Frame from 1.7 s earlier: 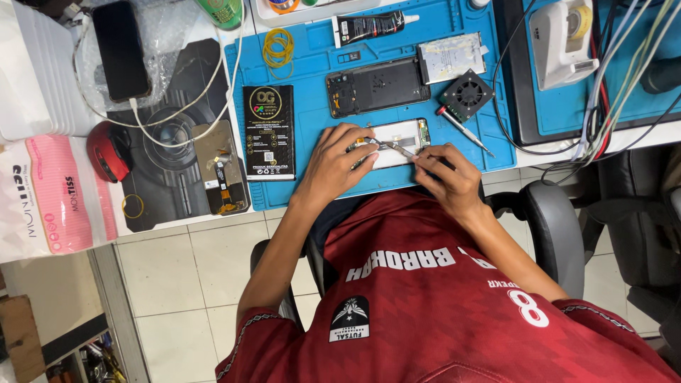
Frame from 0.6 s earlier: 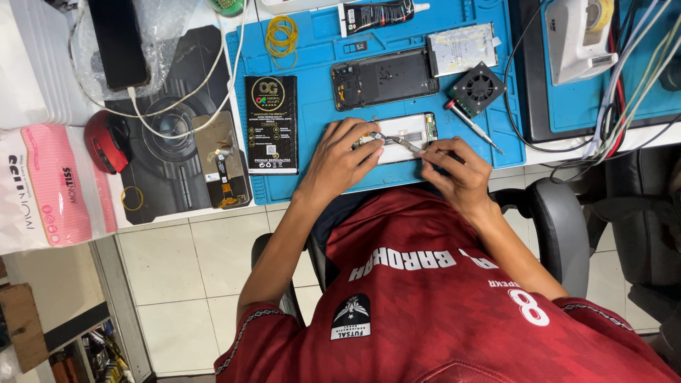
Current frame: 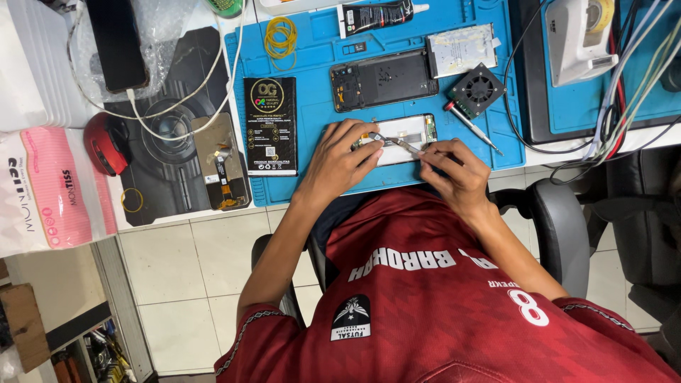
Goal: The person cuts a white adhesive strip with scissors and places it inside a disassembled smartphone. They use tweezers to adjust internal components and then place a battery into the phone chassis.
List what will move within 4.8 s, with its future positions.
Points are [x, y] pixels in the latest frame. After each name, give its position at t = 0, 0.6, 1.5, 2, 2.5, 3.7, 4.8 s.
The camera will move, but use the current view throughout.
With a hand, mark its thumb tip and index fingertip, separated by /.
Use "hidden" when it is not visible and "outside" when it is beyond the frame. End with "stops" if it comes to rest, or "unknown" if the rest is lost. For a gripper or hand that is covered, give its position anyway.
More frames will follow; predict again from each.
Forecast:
metal tweezers: [409, 148] [409, 148] [414, 150] [414, 151] [418, 151] [469, 141] [464, 143]
white adhesive backing strip: [402, 127] [402, 127] [406, 127] [407, 127] [409, 127] [412, 121] [415, 108]
left hand: [379, 153]/[378, 144] [375, 143]/[376, 135] [382, 138]/[382, 134] [383, 129]/[381, 123] [388, 122]/[384, 117] [398, 99]/[400, 91] [394, 106]/[409, 94]
right hand: [423, 161]/[423, 152] [423, 161]/[424, 154] [425, 161]/[425, 153] [423, 162]/[425, 154] [428, 160]/[429, 152] [462, 132]/[462, 125] [456, 130]/[455, 123]

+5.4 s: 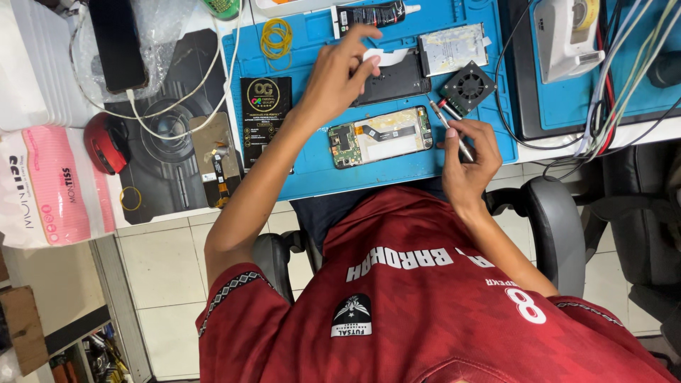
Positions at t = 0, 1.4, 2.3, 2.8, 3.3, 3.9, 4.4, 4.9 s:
metal tweezers: [458, 140] [383, 122] stops
white adhesive backing strip: [385, 56] [313, 49] stops
left hand: [373, 58]/[376, 41] [359, 173]/[353, 105] [360, 167]/[360, 125] [360, 167]/[360, 125] [360, 167]/[360, 125] [359, 168]/[361, 130] [367, 167]/[366, 146] [367, 150]/[363, 146]
right hand: [451, 129]/[449, 122] [401, 119]/[390, 110] [405, 116]/[377, 116] [404, 116]/[376, 116] [404, 114]/[376, 116] [413, 114]/[377, 117] stops

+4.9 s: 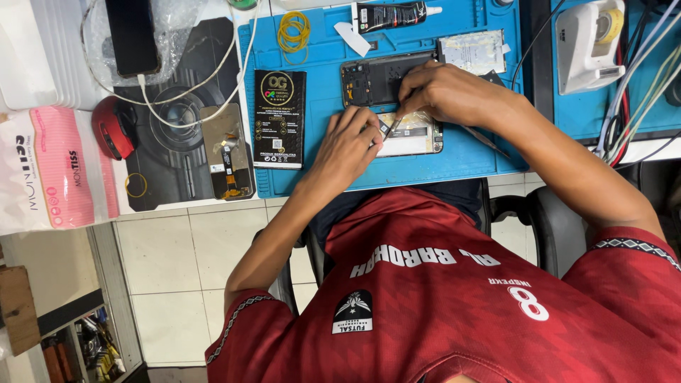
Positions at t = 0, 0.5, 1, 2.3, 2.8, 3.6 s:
metal tweezers: [394, 124] [395, 123] [395, 123] [404, 113] [430, 66] outside
white adhesive backing strip: [404, 145] [404, 142] [405, 143] [412, 143] [439, 131] [346, 46]
left hand: [379, 147]/[375, 143] [369, 147]/[376, 131] [371, 149]/[375, 136] [396, 162]/[404, 138] [397, 136]/[406, 130] [350, 47]/[342, 34]
right hand: [428, 113]/[396, 113] [428, 115]/[395, 115] [430, 117]/[399, 115] [421, 117]/[399, 114] [421, 113]/[420, 108] [493, 0]/outside

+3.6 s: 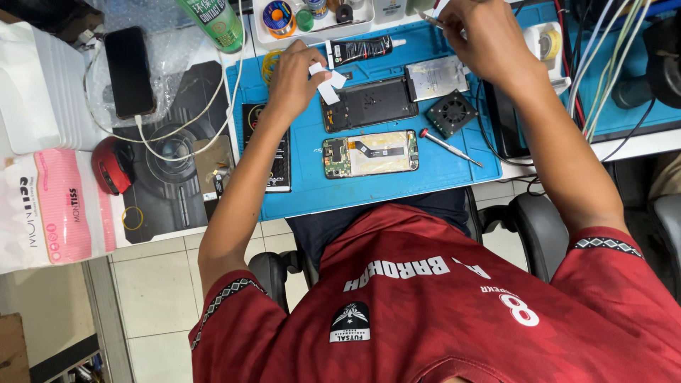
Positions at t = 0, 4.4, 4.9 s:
white adhesive backing strip: [326, 76] [293, 58] [293, 58]
left hand: [329, 76]/[321, 65] [347, 186]/[329, 136] [348, 186]/[330, 136]

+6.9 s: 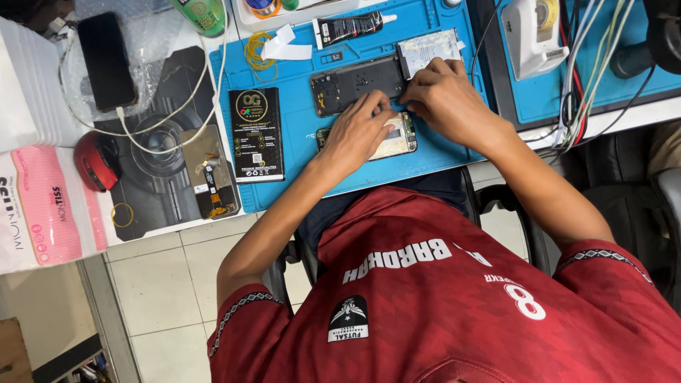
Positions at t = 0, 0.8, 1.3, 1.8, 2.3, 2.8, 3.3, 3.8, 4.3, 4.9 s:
phone battery: [429, 50] [429, 50] [429, 50] [429, 50] [429, 50] [429, 50] [429, 50] [428, 59] [449, 38] [380, 109]
left hand: [392, 130]/[392, 116] [397, 117]/[395, 112] [399, 116]/[395, 105] [398, 116]/[390, 112] [333, 124]/[323, 60] [336, 117]/[322, 76] [339, 173]/[324, 104] [344, 172]/[325, 106] [344, 145]/[328, 96] [351, 168]/[341, 110]
right hand: [413, 110]/[408, 102] [412, 116]/[408, 107] [414, 117]/[404, 112] [413, 117]/[407, 111] [410, 86]/[405, 70] [403, 148]/[414, 114] [406, 241]/[406, 222] [441, 76]/[432, 35] [449, 47]/[457, 22] [399, 117]/[381, 91]

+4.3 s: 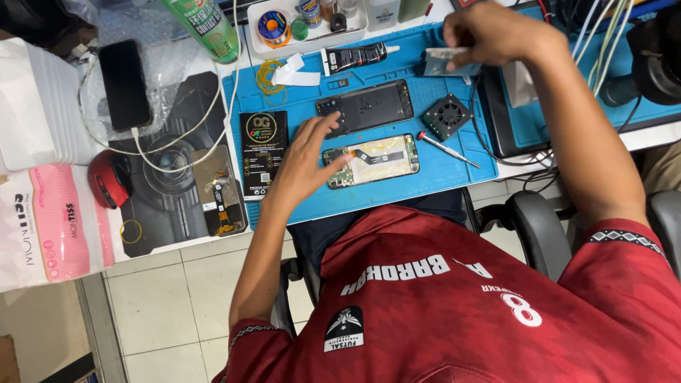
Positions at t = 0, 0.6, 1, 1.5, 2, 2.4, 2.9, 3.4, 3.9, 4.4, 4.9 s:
phone battery: [449, 62] [386, 126] [380, 153] stops
left hand: [350, 159]/[336, 112] [357, 181]/[348, 126] [357, 186]/[347, 128] [355, 185]/[350, 131] [356, 184]/[352, 132] [356, 184]/[352, 132] [356, 183]/[351, 130] [356, 183]/[352, 132] stops
right hand: [449, 70]/[456, 47] [403, 133]/[386, 109] [392, 176]/[375, 160] [390, 174]/[372, 158] [391, 173]/[373, 158] [390, 173]/[373, 158] [390, 175]/[371, 159] [396, 177]/[372, 162] [396, 177]/[372, 164] [396, 174]/[388, 158] [410, 168]/[394, 134]

